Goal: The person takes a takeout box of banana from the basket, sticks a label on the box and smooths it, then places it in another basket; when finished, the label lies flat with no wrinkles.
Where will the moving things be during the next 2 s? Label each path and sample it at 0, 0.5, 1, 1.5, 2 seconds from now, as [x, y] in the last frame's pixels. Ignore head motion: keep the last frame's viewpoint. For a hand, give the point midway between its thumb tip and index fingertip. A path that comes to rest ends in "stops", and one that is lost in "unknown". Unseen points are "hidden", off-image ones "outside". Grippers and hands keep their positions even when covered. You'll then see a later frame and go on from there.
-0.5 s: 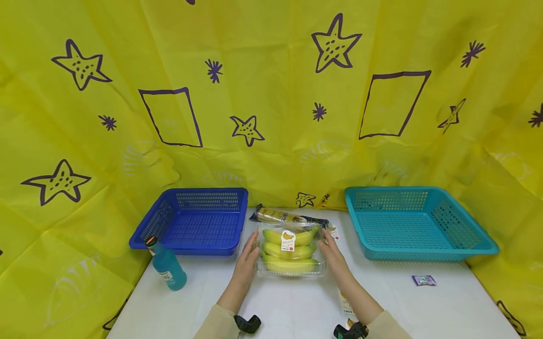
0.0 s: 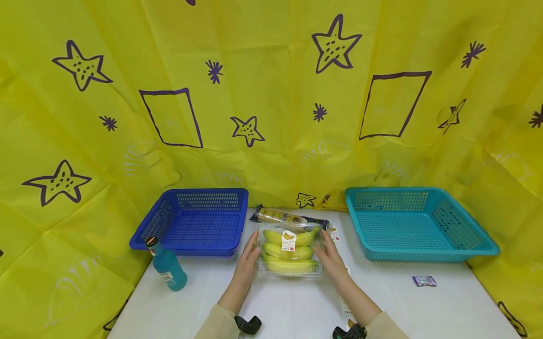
clear plastic box of bananas: [290, 250] [296, 238] [322, 219] [352, 211] [370, 208]
left hand: [263, 239] [268, 228] [291, 208] [320, 198] [343, 199]
right hand: [323, 238] [333, 228] [361, 209] [394, 199] [415, 197]

